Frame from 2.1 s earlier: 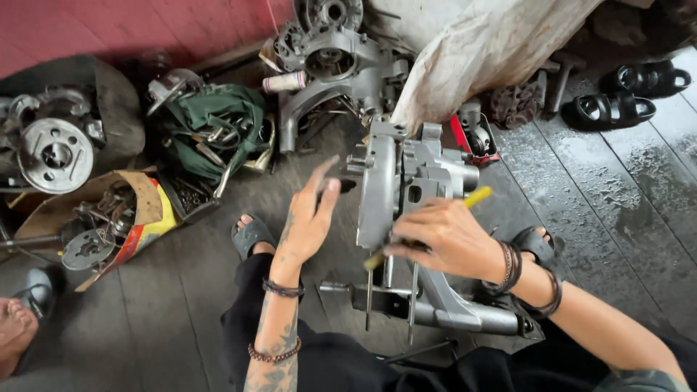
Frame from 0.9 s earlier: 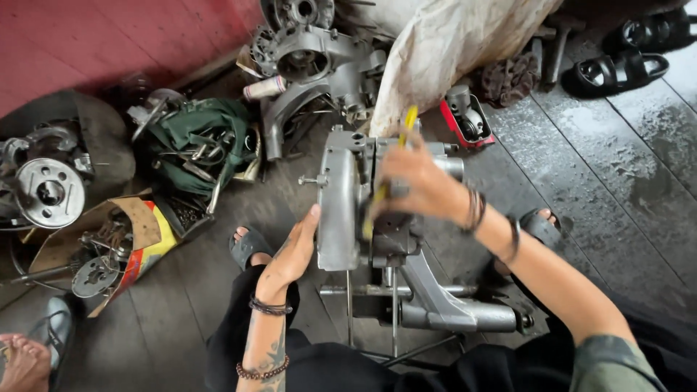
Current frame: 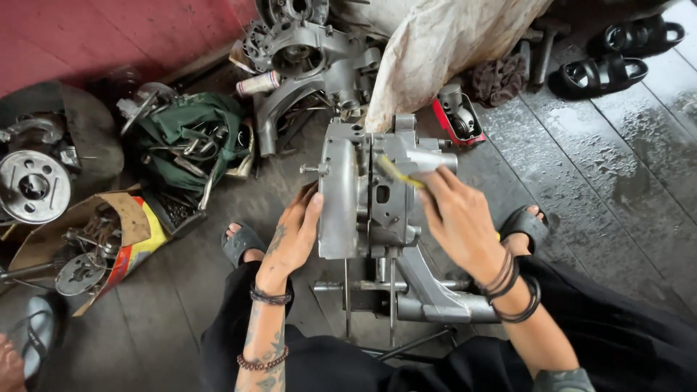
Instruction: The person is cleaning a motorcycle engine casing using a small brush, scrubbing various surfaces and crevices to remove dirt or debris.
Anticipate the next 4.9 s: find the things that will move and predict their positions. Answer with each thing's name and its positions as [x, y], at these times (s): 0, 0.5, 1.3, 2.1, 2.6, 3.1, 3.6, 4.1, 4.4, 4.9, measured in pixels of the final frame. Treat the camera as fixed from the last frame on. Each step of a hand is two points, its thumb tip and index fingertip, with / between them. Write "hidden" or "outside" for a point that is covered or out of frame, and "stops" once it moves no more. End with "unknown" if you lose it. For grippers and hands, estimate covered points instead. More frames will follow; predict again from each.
yellow-handled wire brush: [433, 194] [389, 284] [402, 238] [375, 222] [378, 224] [378, 230] [376, 260] [381, 217] [380, 219] [385, 207]
left hand: [327, 189]/[322, 179] [318, 195]/[329, 187] [321, 198]/[330, 186] [324, 193]/[330, 177] [315, 203]/[318, 181] [318, 196]/[317, 186] [317, 197]/[325, 186] [321, 194]/[325, 179] stops
right hand: [416, 194]/[418, 188] [384, 285]/[383, 249] [401, 277]/[402, 271] [373, 260]/[369, 247] [376, 257]/[372, 244] [371, 260]/[369, 251] [372, 287]/[375, 276] [384, 252]/[380, 240] [379, 255]/[375, 241] [379, 247]/[383, 224]

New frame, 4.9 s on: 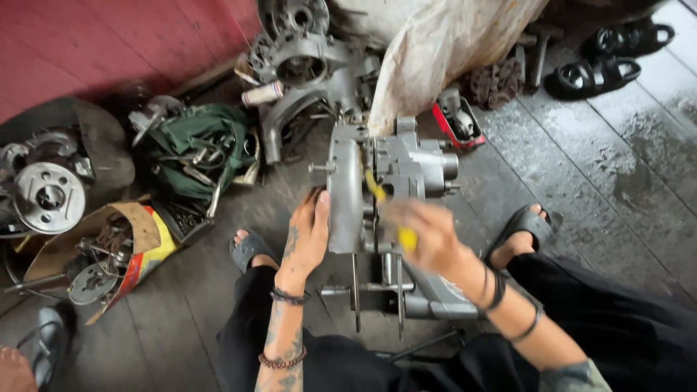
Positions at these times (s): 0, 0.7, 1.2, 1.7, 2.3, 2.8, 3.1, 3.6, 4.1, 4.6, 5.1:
yellow-handled wire brush: [387, 205] [386, 240] [374, 241] [375, 227] [377, 237] [390, 225] [394, 235] [398, 234] [389, 239] [389, 236] [388, 267]
left hand: [327, 189]/[329, 183] [325, 191]/[329, 187] [323, 194]/[329, 191] [323, 196]/[330, 192] [322, 192]/[327, 189] [323, 196]/[332, 190] [323, 199]/[328, 188] [325, 196]/[321, 190] [320, 199]/[322, 187] [314, 199]/[312, 191] [313, 203]/[308, 195]
right hand: [382, 243]/[386, 221] [382, 264]/[378, 249] [365, 274]/[368, 255] [376, 263]/[373, 249] [374, 266]/[374, 250] [391, 262]/[390, 240] [395, 265]/[398, 244] [414, 249]/[402, 224] [396, 266]/[392, 241] [397, 272]/[392, 247] [396, 287]/[391, 260]

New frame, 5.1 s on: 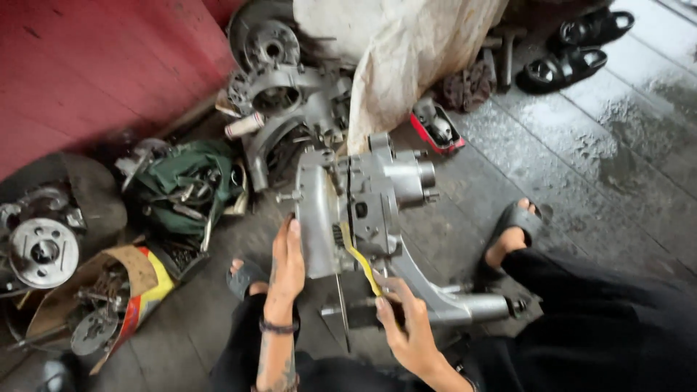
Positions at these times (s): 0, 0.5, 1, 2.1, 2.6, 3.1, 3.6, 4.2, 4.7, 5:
yellow-handled wire brush: [369, 277] [365, 249] [366, 238] [360, 207] [356, 201] [363, 223] [367, 262] [366, 280] [378, 274] [380, 272]
right hand: [379, 295]/[371, 269] [372, 271]/[366, 250] [373, 261]/[367, 240] [372, 232]/[367, 219] [368, 232]/[361, 213] [376, 253]/[369, 230] [378, 295]/[370, 268] [380, 309]/[374, 280] [397, 296]/[390, 278] [400, 305]/[377, 264]

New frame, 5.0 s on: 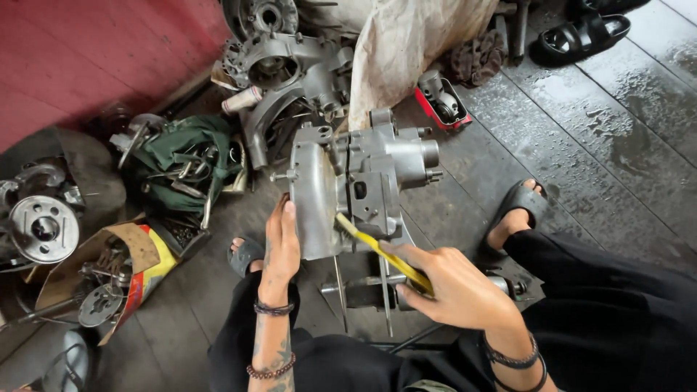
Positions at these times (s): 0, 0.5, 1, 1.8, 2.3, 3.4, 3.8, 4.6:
yellow-handled wire brush: [387, 256] [397, 233] [372, 237] [378, 235] [376, 239] [379, 240] [383, 240] [374, 242]
left hand: [290, 205]/[300, 193] [299, 201]/[300, 189] [302, 196]/[303, 187] stops
right hand: [407, 289]/[384, 248] [405, 244]/[406, 230] [381, 251]/[377, 247] [385, 248]/[380, 249] [385, 245]/[379, 251] [384, 248]/[391, 259] [391, 250]/[385, 254] [380, 253]/[380, 254]

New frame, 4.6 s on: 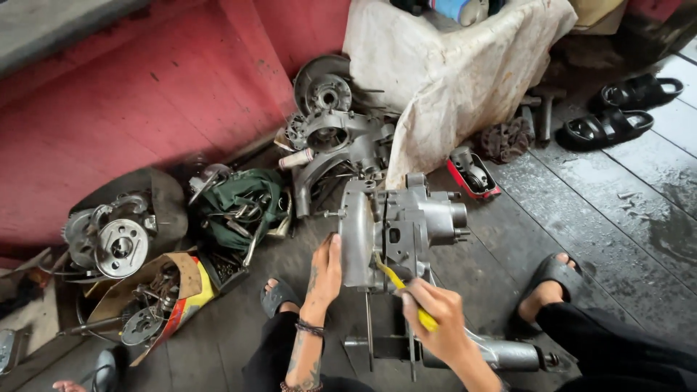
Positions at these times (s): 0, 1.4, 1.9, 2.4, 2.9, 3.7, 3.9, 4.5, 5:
yellow-handled wire brush: [403, 290] [406, 293] [414, 283] [417, 283] [412, 287] [412, 304] [421, 321] [434, 286] [406, 222]
left hand: [337, 243]/[337, 236] [334, 242]/[336, 237] [336, 240]/[342, 238] [336, 240]/[338, 236] [336, 240]/[340, 237] [339, 233]/[346, 247] [338, 233]/[347, 246] [338, 236]/[336, 228] [335, 229]/[341, 227]
right hand: [408, 301]/[407, 301] [411, 305]/[399, 292] [410, 282]/[403, 273] [419, 288]/[409, 281] [415, 294]/[407, 287] [412, 313]/[404, 307] [420, 322]/[412, 316] [428, 335]/[425, 298] [414, 245]/[414, 228]

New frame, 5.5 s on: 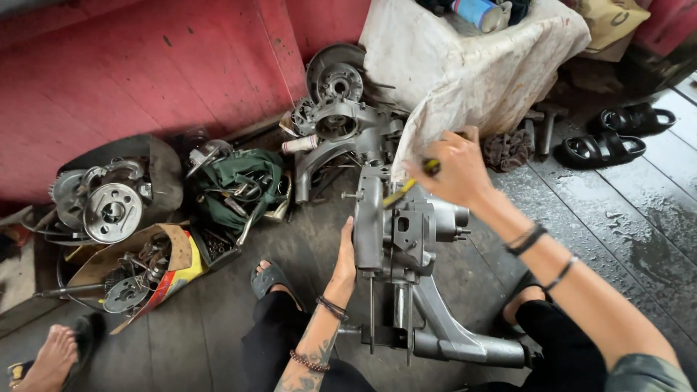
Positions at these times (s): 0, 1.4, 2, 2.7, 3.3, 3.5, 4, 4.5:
yellow-handled wire brush: [414, 181] [385, 169] [386, 176] [397, 154] [387, 164] [400, 144] [406, 149] [399, 149]
left hand: [351, 214]/[355, 214] [342, 212]/[355, 217] [344, 232]/[351, 218] [338, 226]/[361, 223] [344, 241]/[346, 222] [341, 237]/[347, 221] stops
right hand: [406, 168]/[430, 172] [378, 169]/[388, 169] [386, 162]/[389, 163] [385, 152]/[389, 150] [371, 164]/[380, 158] [370, 158]/[387, 151] [376, 151]/[393, 155] [376, 152]/[386, 153]

